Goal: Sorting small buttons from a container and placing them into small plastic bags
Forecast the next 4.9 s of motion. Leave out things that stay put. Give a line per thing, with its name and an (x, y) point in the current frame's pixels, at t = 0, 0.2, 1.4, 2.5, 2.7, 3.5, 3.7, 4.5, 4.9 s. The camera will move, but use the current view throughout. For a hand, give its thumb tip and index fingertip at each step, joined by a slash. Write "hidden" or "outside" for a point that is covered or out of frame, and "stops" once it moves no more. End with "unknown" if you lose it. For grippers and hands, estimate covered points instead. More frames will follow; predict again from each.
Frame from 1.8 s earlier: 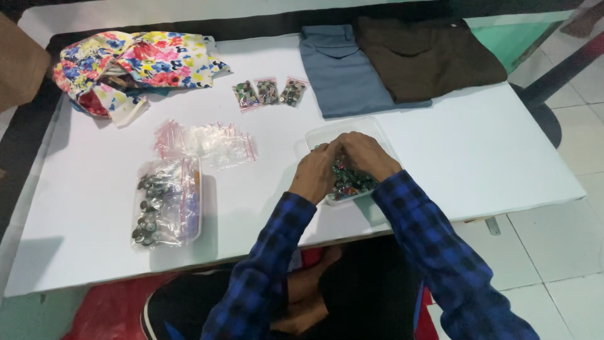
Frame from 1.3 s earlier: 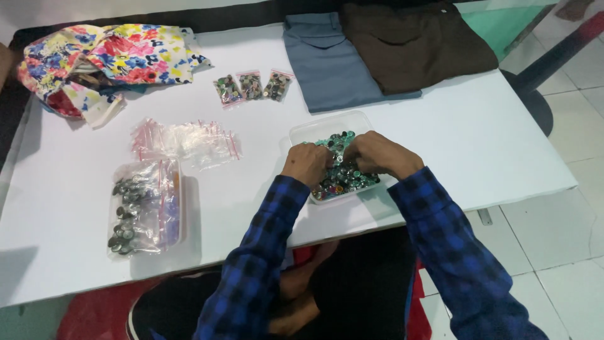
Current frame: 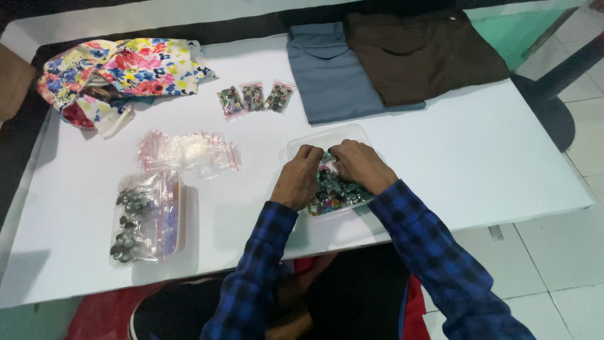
right hand: (339, 164)/(336, 159) (350, 161)/(344, 155) (339, 169)/(337, 167) (330, 168)/(327, 159) (333, 166)/(332, 158) (336, 154)/(334, 151) (335, 164)/(331, 157) (339, 176)/(323, 172) (345, 180)/(340, 163)

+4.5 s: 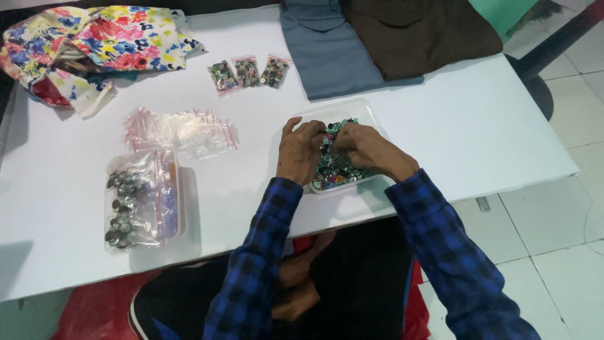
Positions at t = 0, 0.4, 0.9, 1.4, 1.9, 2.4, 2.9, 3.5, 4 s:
left hand: (325, 134)/(323, 132) (322, 133)/(322, 132) (311, 116)/(314, 108) (314, 127)/(318, 124) (313, 127)/(318, 125) (313, 127)/(318, 123) (314, 126)/(318, 124) stops
right hand: (345, 150)/(327, 146) (351, 153)/(346, 137) (359, 146)/(354, 138) (333, 138)/(325, 137) (350, 145)/(350, 146) (347, 142)/(335, 141) (356, 143)/(347, 142) (338, 134)/(332, 132) (350, 139)/(345, 132)

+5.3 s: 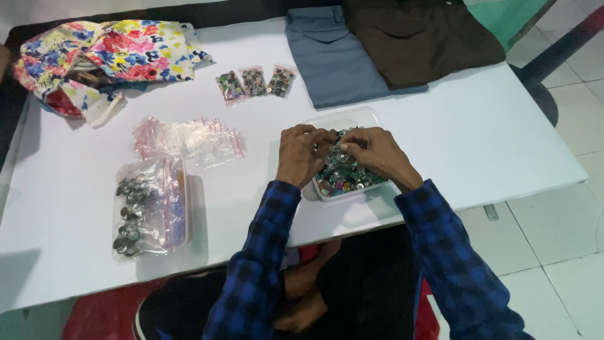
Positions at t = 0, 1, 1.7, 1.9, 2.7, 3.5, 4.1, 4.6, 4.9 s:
small dark round button: hidden hidden hidden hidden hidden hidden (269, 157) (249, 186) (252, 186)
small dark round button: hidden hidden hidden hidden hidden hidden (269, 158) (252, 184) (256, 185)
left hand: (329, 146)/(332, 141) (324, 144)/(330, 140) (324, 144)/(331, 139) (324, 144)/(331, 139) (325, 142)/(332, 138) (328, 144)/(332, 140) (260, 165)/(260, 157) (240, 192)/(242, 187) (244, 193)/(247, 188)
right hand: (342, 145)/(339, 143) (354, 145)/(350, 141) (349, 149)/(346, 145) (351, 143)/(347, 141) (345, 142)/(337, 138) (338, 143)/(332, 136) (270, 162)/(262, 158) (252, 187)/(250, 184) (254, 189)/(253, 183)

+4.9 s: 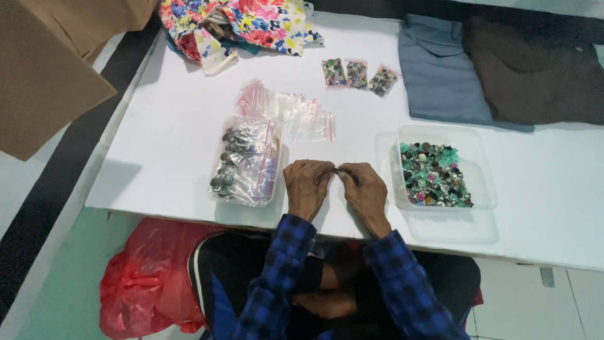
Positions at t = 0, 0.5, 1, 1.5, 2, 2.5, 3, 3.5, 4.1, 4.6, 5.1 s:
left hand: (329, 174)/(334, 169) (333, 172)/(334, 165) (336, 181)/(334, 162) (386, 180)/(389, 169) (423, 176)/(436, 166) (424, 162)/(438, 155) (415, 171)/(432, 164) (419, 171)/(431, 166) (424, 168)/(432, 169) (419, 170)/(430, 164) (415, 171)/(431, 159)
right hand: (341, 172)/(341, 167) (343, 171)/(343, 165) (346, 176)/(353, 160) (432, 174)/(428, 168) (453, 182)/(442, 173) (423, 188)/(415, 171) (458, 171)/(450, 169) (442, 175)/(436, 168) (451, 188)/(451, 183) (440, 178)/(438, 171) (441, 175)/(437, 168)

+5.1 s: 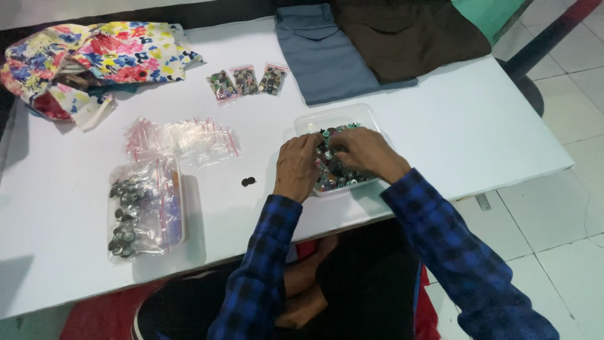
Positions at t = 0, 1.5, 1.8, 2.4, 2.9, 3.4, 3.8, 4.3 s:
left hand: (313, 157)/(322, 142) (324, 156)/(322, 141) (328, 155)/(325, 142) (326, 155)/(324, 149) (325, 155)/(326, 153) (319, 155)/(324, 150) (320, 152)/(324, 147) (319, 158)/(324, 144)
right hand: (337, 153)/(333, 147) (337, 148)/(331, 133) (334, 142)/(331, 136) (339, 147)/(331, 137) (347, 148)/(343, 146) (341, 153)/(333, 146) (335, 155)/(327, 146) (339, 147)/(332, 135)

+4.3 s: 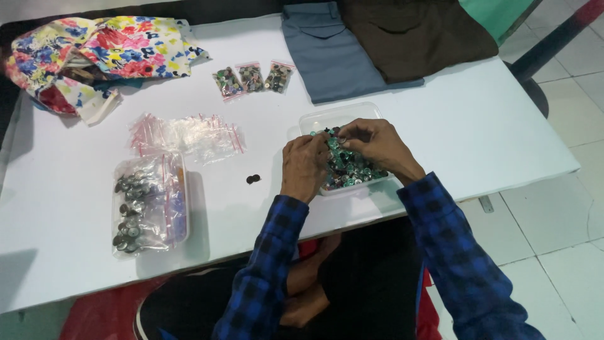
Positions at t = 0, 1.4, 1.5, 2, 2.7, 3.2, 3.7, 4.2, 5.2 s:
small dark round button: hidden hidden hidden hidden hidden hidden (280, 173) (244, 188) (241, 189)
small dark round button: hidden hidden hidden hidden hidden (334, 135) (291, 168) (250, 187) (251, 186)
left hand: (324, 158)/(329, 143) (326, 146)/(328, 145) (326, 146)/(328, 145) (325, 147)/(326, 146) (325, 146)/(327, 146) (327, 144)/(329, 142) (279, 177)/(277, 175) (243, 193)/(243, 190) (245, 192)/(236, 183)
right hand: (344, 147)/(338, 135) (350, 143)/(345, 132) (346, 146)/(342, 135) (352, 148)/(338, 145) (343, 141)/(335, 139) (342, 136)/(332, 131) (298, 170)/(289, 165) (255, 187)/(254, 184) (255, 186)/(257, 173)

